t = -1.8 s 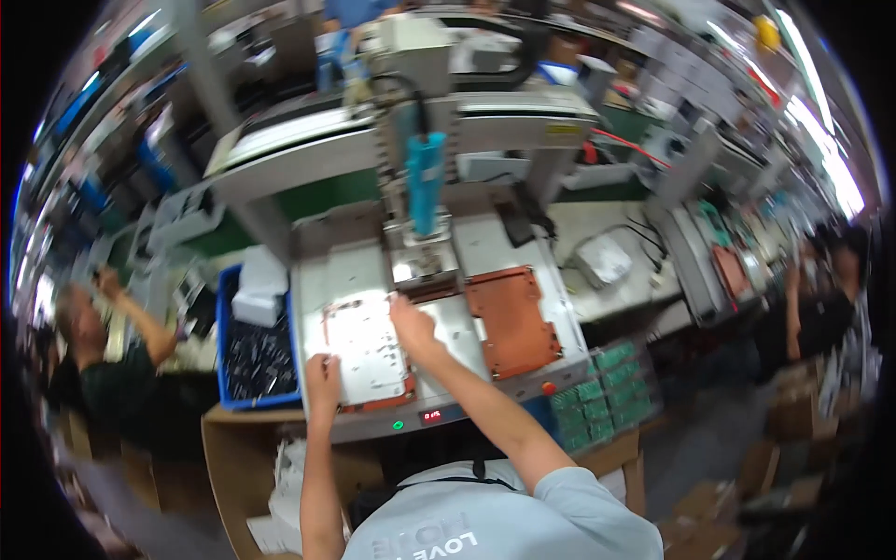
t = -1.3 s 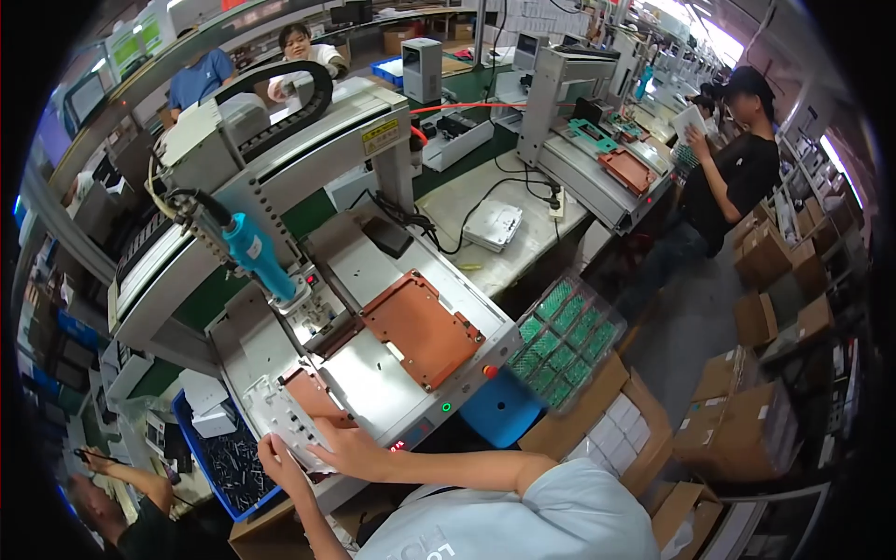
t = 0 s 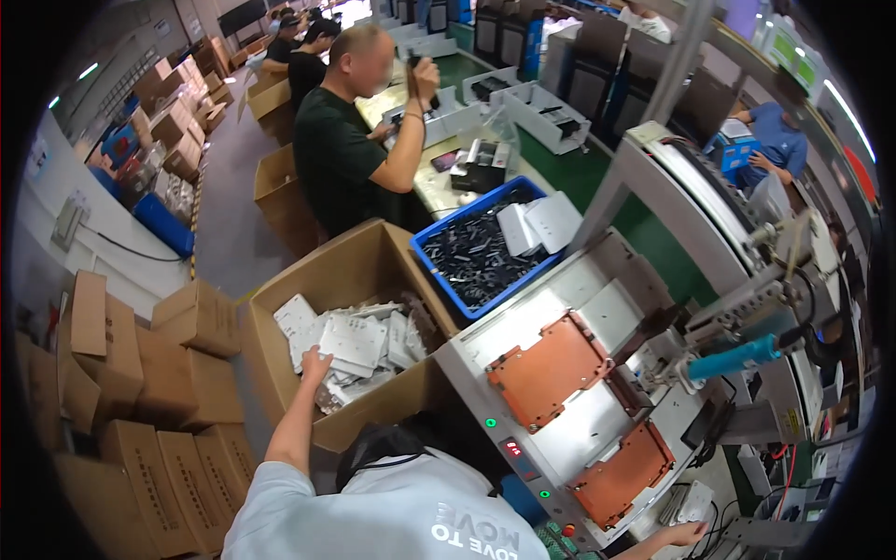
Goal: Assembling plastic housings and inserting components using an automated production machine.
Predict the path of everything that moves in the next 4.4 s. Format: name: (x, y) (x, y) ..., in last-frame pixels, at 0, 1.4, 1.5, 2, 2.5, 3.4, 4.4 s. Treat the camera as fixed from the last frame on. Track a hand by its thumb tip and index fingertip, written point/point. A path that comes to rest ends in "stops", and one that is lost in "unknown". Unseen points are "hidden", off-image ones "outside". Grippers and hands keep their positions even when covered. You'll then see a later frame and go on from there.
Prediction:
white ribbed plastic housing: (350, 343) (359, 356) (355, 353) (347, 315) (410, 349) (394, 320) (409, 320)
small white cover plate: (518, 230) (518, 230) (518, 230) (518, 230) (518, 230) (518, 230) (463, 275)
small black plastic insert: hidden hidden (458, 303) (417, 312) (452, 333) (418, 310) (437, 325)
left hand: (331, 356)/(318, 346) (362, 336)/(362, 331) (353, 331)/(353, 328) (358, 278)/(377, 281) (423, 316)/(456, 312) (376, 327)/(378, 311) (388, 315)/(398, 298)
right hand: (696, 541)/(701, 540) (458, 293)/(462, 290) (454, 312)/(459, 307) (417, 327)/(423, 313) (456, 350)/(463, 336) (474, 268)/(487, 261) (491, 299)/(478, 248)

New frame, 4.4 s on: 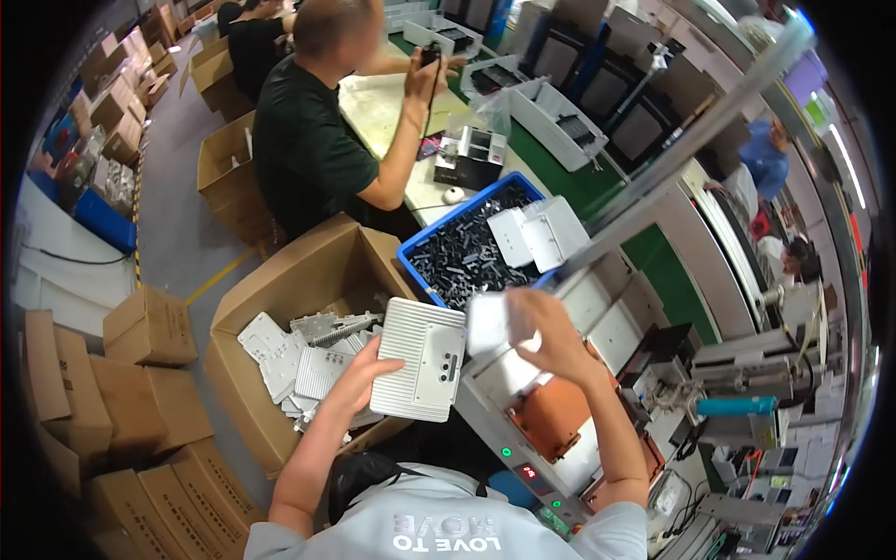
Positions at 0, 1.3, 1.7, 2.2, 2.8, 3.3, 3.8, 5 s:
white ribbed plastic housing: (419, 360) (577, 452) (643, 491) (625, 474) (637, 468) stops
left hand: (399, 361)/(402, 334) (555, 403)/(569, 413) (597, 521)/(626, 503) (585, 506)/(607, 483) (594, 500)/(613, 487) (592, 499)/(613, 487) (591, 489)/(612, 479) (402, 356)/(408, 345)
right hand: (518, 344)/(512, 294) (580, 490)/(589, 472) (641, 506)/(649, 499) (626, 487)/(627, 483) (649, 465)/(653, 459) (599, 518)/(605, 515) (637, 496)/(644, 488) (588, 491)/(591, 494)

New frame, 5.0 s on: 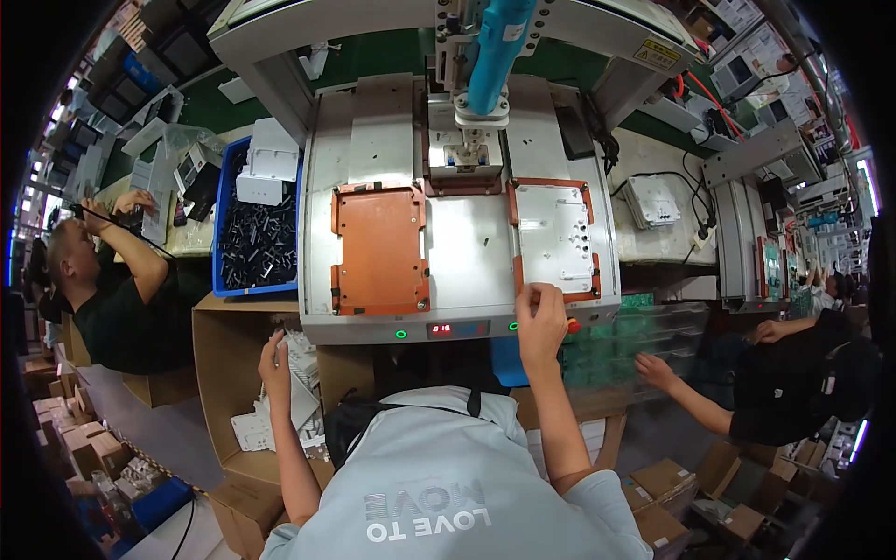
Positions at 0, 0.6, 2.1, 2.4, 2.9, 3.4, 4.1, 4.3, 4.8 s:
white ribbed plastic housing: hidden (292, 400) (281, 414) (277, 392) (274, 357) (289, 364) (285, 364) (283, 363) (289, 370)
small black plastic insert: hidden hidden hidden hidden (243, 335) (262, 343) (257, 345) (257, 344) (260, 353)
left hand: (282, 347)/(280, 335) (285, 411)/(269, 415) (252, 444)/(254, 430) (244, 419)/(250, 405) (235, 370)/(243, 356) (243, 381)/(253, 365) (243, 389)/(254, 374) (242, 386)/(252, 371) (259, 401)/(259, 383)
right hand: (529, 289)/(535, 289) (520, 327)/(523, 331) (297, 208)/(298, 201) (292, 205)/(295, 201) (252, 333)/(241, 330) (265, 239)/(265, 223) (280, 181)/(274, 167) (275, 187)/(268, 174) (274, 185)/(260, 169)

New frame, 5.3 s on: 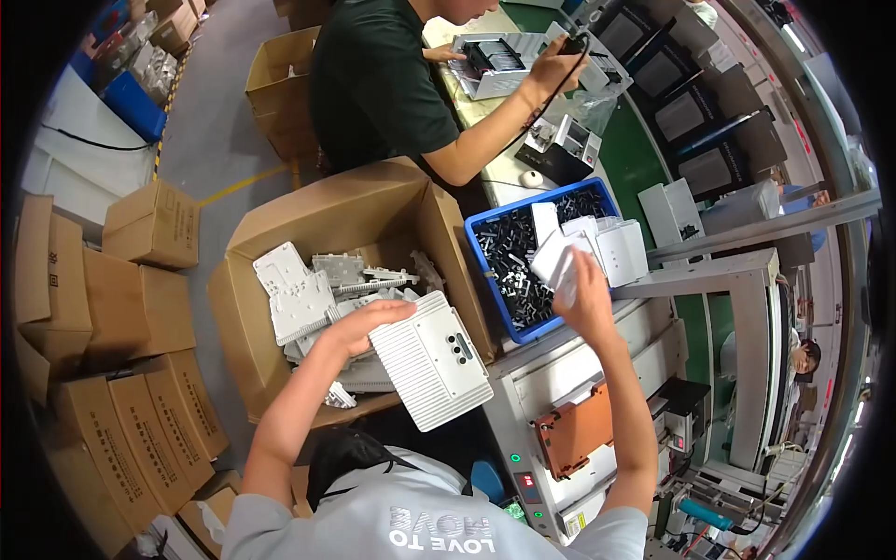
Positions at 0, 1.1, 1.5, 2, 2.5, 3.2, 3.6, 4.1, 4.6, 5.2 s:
white ribbed plastic housing: (430, 360) (470, 465) (498, 478) (633, 449) (609, 435) (602, 426) (610, 414) stops
small white cover plate: (566, 272) (473, 464) (492, 468) hidden hidden hidden hidden hidden hidden hidden
left hand: (413, 307)/(425, 317) (512, 409)/(491, 418) (529, 415)/(523, 418) (563, 390)/(570, 405) (573, 446)/(591, 434) (552, 448)/(585, 431) (549, 443)/(581, 430) (551, 442)/(583, 429) (551, 445)/(583, 430) (409, 304)/(412, 295)
right hand: (563, 297)/(575, 252) (491, 480)/(464, 465) (510, 486)/(493, 469) (596, 477)/(601, 464) (601, 441)/(590, 438) (607, 433)/(598, 438) (604, 436)/(595, 438) (620, 418)/(624, 407) (545, 464)/(554, 465) (508, 454)/(508, 459)

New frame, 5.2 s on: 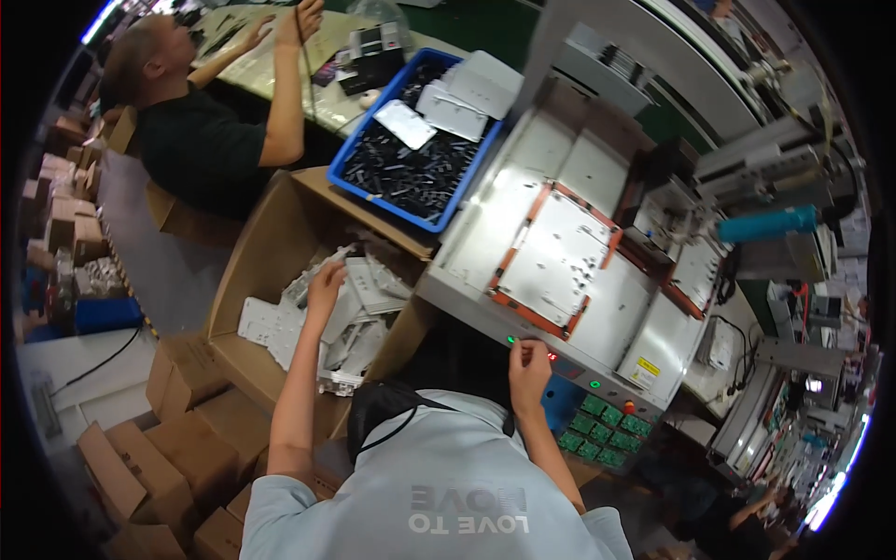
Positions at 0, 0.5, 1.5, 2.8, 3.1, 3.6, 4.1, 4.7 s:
white ribbed plastic housing: (375, 284) (385, 288) (373, 277) (403, 316) (374, 259) (327, 238) (353, 269) (373, 255)
small white cover plate: (405, 125) (405, 125) (405, 125) (405, 125) (405, 125) (405, 125) (412, 122) (392, 162)
small black plastic insert: hidden hidden (385, 161) hidden (359, 227) (327, 207) (371, 250) (399, 240)
left hand: (344, 271)/(346, 263) (372, 290)/(384, 271) (324, 262)/(341, 254) (388, 303)/(390, 260) (332, 270)/(312, 240) (309, 260)/(305, 247) (321, 271)/(323, 257) (343, 248)/(350, 234)
right hand: (519, 343)/(523, 347) (435, 276)/(442, 273) (396, 160)/(398, 153) (402, 267)/(405, 243) (396, 214)/(401, 216) (388, 171)/(403, 158) (407, 132)/(414, 91) (420, 167)/(421, 144)

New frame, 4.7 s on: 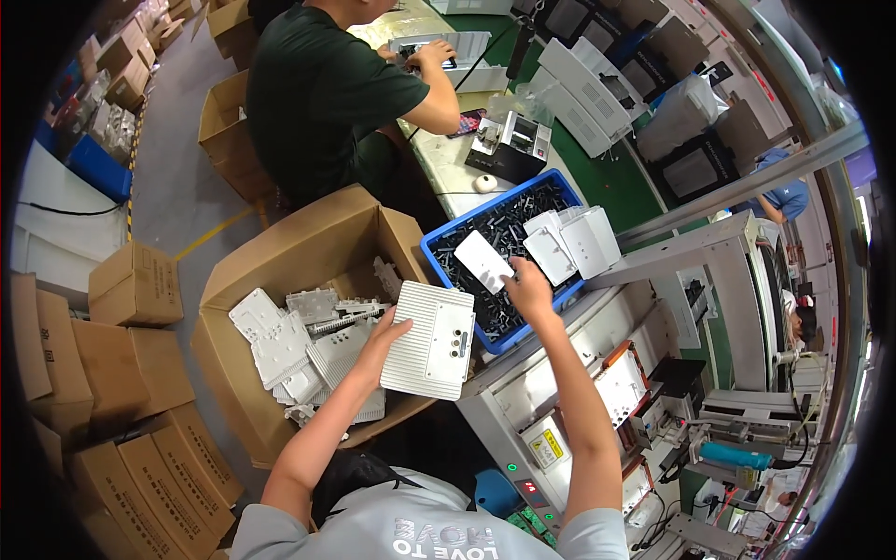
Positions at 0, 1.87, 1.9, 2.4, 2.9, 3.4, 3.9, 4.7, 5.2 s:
white ribbed plastic housing: (636, 486) (636, 486) (636, 486) (636, 486) (636, 486) (642, 505) (633, 506) (666, 522) (666, 522)
white ribbed plastic housing: (427, 340) (527, 452) (532, 456) (570, 492) (579, 496) (586, 492) (584, 495) (615, 519) (611, 493)
small white cover plate: (484, 262) (558, 475) (562, 479) (592, 512) (600, 515) (604, 508) (604, 511) hidden hidden
left hand: (409, 323)/(414, 308) (525, 438)/(530, 413) (530, 443)/(535, 417) (577, 478)/(580, 458) (581, 488)/(585, 467) (592, 483)/(596, 462) (587, 488)/(590, 465) (594, 511)/(605, 529) (593, 507)/(618, 499)
right hand: (502, 278)/(514, 258) (593, 488)/(609, 471) (605, 495)/(620, 482) (600, 527)/(602, 521) (637, 487)/(638, 484) (632, 511)/(633, 512) (627, 517)/(614, 524) (633, 527)/(626, 515) (619, 508)/(621, 503)

